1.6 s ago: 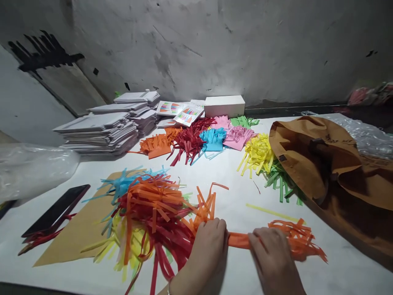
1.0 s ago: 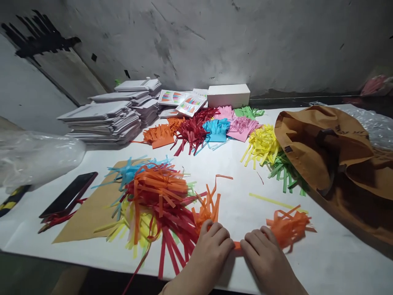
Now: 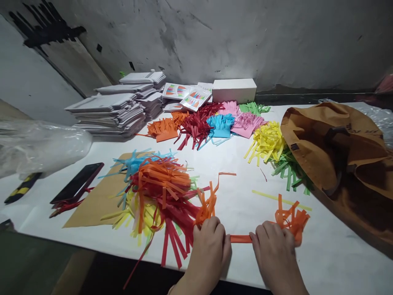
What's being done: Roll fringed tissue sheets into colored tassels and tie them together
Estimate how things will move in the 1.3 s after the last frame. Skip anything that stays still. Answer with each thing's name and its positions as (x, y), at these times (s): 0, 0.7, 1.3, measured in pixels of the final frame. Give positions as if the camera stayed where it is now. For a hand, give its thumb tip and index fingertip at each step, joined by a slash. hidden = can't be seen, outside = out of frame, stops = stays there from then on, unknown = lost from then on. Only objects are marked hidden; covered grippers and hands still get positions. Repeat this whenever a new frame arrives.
left hand: (223, 233)/(225, 239) (230, 238)/(235, 241) (228, 233)/(230, 238)
right hand: (256, 231)/(257, 239) (242, 237)/(237, 246) (262, 237)/(257, 240)

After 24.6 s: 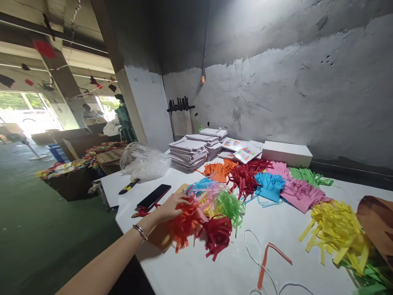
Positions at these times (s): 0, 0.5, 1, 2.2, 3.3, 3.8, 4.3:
white string: (264, 270) (264, 270) (264, 270) (264, 270) outside outside outside
green tissue tassel: (230, 206) (234, 208) (249, 261) outside outside stops
left hand: (186, 208)/(192, 207) (239, 195)/(240, 192) outside outside outside outside outside

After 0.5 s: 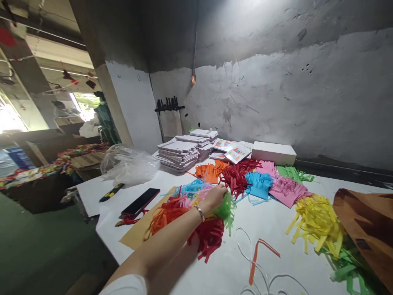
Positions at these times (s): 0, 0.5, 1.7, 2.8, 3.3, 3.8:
white string: (261, 275) (261, 275) (261, 275) outside outside outside
green tissue tassel: (226, 209) (241, 260) outside outside stops
left hand: (231, 196)/(231, 193) outside outside outside outside outside

